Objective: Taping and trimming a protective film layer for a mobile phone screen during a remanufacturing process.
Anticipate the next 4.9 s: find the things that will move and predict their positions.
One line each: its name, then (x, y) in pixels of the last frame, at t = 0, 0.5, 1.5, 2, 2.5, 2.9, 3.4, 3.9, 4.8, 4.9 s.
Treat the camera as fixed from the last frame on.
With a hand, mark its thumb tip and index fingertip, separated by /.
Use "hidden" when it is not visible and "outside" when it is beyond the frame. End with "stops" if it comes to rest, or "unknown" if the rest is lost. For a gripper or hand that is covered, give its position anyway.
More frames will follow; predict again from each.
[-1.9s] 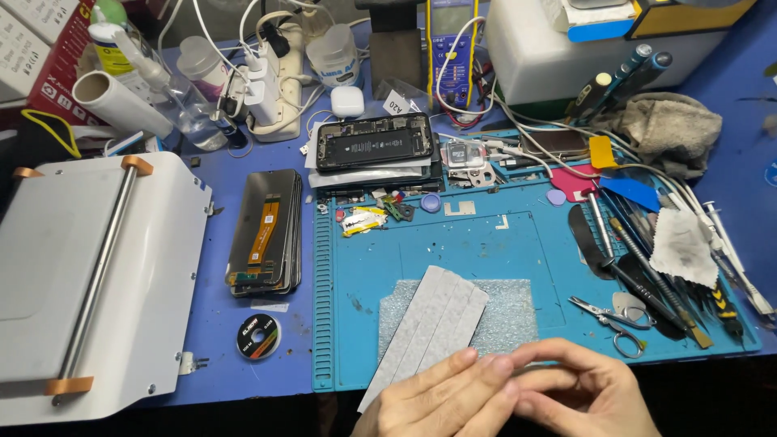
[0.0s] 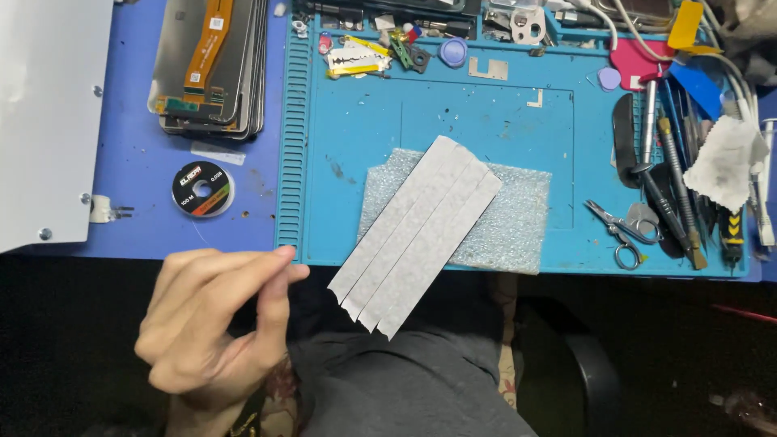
phone screen covered in white tape: (415, 235) (434, 225) (448, 180) (450, 313) (465, 304) (467, 280) (456, 267) (460, 279) (486, 284) (486, 287)
small metal scissors: (620, 232) (620, 232) (620, 232) (620, 232) (620, 232) (620, 232) (629, 238) (602, 253) (565, 217) (564, 217)
left hand: (282, 255)/(279, 244) (456, 279)/(396, 182) (448, 183)/(431, 128) (349, 331)/(435, 239) (497, 255)/(525, 194) (482, 221)/(515, 182) (462, 210)/(499, 171) (472, 225)/(507, 190) (511, 251)/(533, 219) (510, 252)/(530, 221)

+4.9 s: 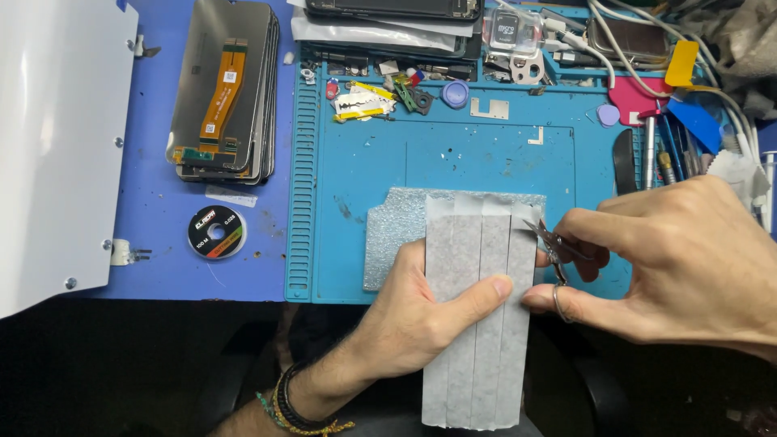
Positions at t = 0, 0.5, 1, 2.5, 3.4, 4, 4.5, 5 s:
phone screen covered in white tape: (480, 316) (484, 321) (483, 320) (477, 318) (483, 330) (487, 332) (493, 338) (486, 334)
small metal scissors: (555, 252) (565, 255) (566, 256) (605, 273) (596, 271) (596, 269) stops
left hand: (503, 286)/(523, 254) (508, 294)/(528, 260) (510, 295)/(532, 260) (508, 305)/(544, 255) (517, 313)/(555, 265) (518, 313)/(560, 260) (526, 318)/(562, 280) (521, 315)/(563, 265)
right hand: (532, 302)/(565, 250) (535, 308)/(569, 248) (544, 308)/(565, 246) (613, 333)/(619, 276) (604, 327)/(599, 272) (605, 328)/(605, 273) (607, 323)/(600, 265) (609, 319)/(602, 262)

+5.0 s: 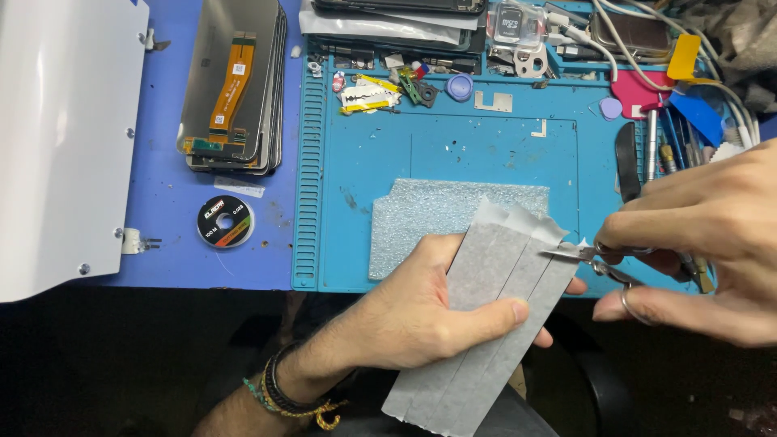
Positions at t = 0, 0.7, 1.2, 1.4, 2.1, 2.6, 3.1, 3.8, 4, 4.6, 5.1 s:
phone screen covered in white tape: (486, 328) (484, 335) (487, 324) (486, 332) (488, 333) (483, 336) (479, 338) (488, 340) (487, 340) (487, 339) (493, 342)
small metal scissors: (599, 260) (604, 267) (608, 270) (607, 269) (592, 266) (600, 262) (605, 283) (578, 272) stops
left hand: (520, 309)/(562, 258) (520, 318)/(564, 262) (520, 314)/(564, 249) (518, 316)/(574, 230) (522, 318)/(544, 197) (519, 320)/(542, 210) (517, 328)/(552, 228) (529, 329)/(569, 242) (527, 329)/(561, 257) (530, 331)/(562, 275) (539, 338)/(566, 288)
right hand: (609, 313)/(601, 257) (619, 321)/(608, 269) (617, 331)/(613, 271) (616, 330)/(614, 271) (595, 320)/(598, 264) (603, 313)/(600, 270) (614, 341)/(614, 285) (585, 330)/(583, 265) (592, 324)/(599, 270) (595, 324)/(588, 269) (583, 324)/(574, 261)

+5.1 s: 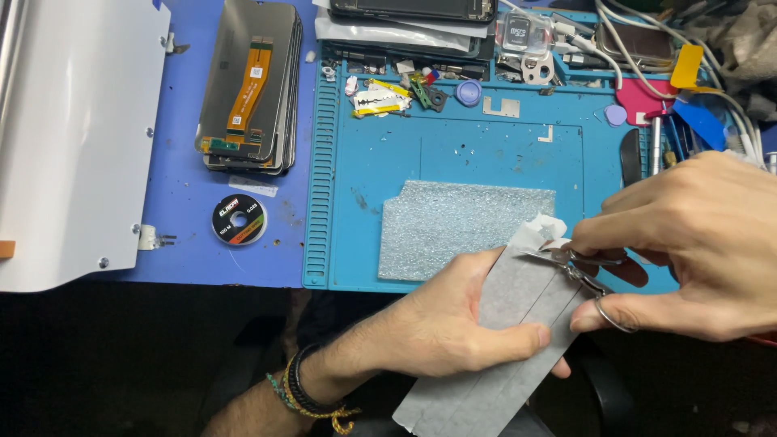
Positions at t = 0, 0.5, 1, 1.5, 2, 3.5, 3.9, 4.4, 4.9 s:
phone screen covered in white tape: (498, 342) (502, 346) (490, 348) (529, 324) (515, 323) (502, 357) (500, 360) (499, 365) (500, 369)
small metal scissors: (580, 272) (577, 265) (597, 278) (584, 290) (579, 292) (582, 295) (581, 297) (579, 301) (582, 304)
left hand: (544, 338)/(570, 290) (548, 338)/(570, 297) (540, 350)/(576, 287) (548, 364)/(575, 267) (537, 345)/(533, 274) (549, 344)/(547, 275) (549, 352)/(553, 281) (553, 362)/(560, 288) (558, 367)/(576, 308)
right hand: (587, 327)/(577, 266) (590, 322)/(575, 267) (607, 345)/(601, 284) (609, 338)/(589, 273) (598, 350)/(579, 278) (605, 351)/(595, 291) (596, 355)/(591, 294) stops

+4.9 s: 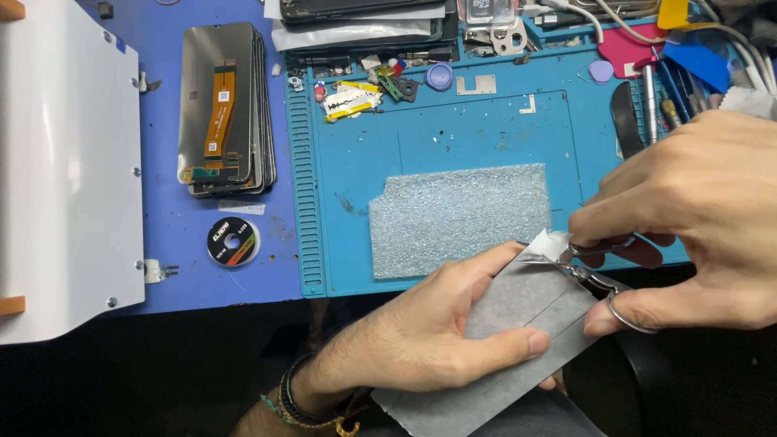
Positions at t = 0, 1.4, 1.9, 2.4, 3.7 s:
phone screen covered in white tape: (492, 352) (486, 364) (484, 361) (476, 334) (433, 244)
small metal scissors: (580, 271) (590, 270) (592, 262) (630, 218) (601, 254)
crumpled white tape scrap: hidden (561, 248) (557, 240) (597, 196) (576, 233)
left hand: (542, 345)/(565, 278) (542, 358)/(570, 300) (540, 355)/(569, 300) (519, 311)/(540, 263) (364, 371)/(353, 282)
right hand: (602, 327)/(595, 263) (626, 313)/(612, 270) (629, 297)/(604, 259) (647, 266)/(621, 220) (612, 290)/(597, 238)

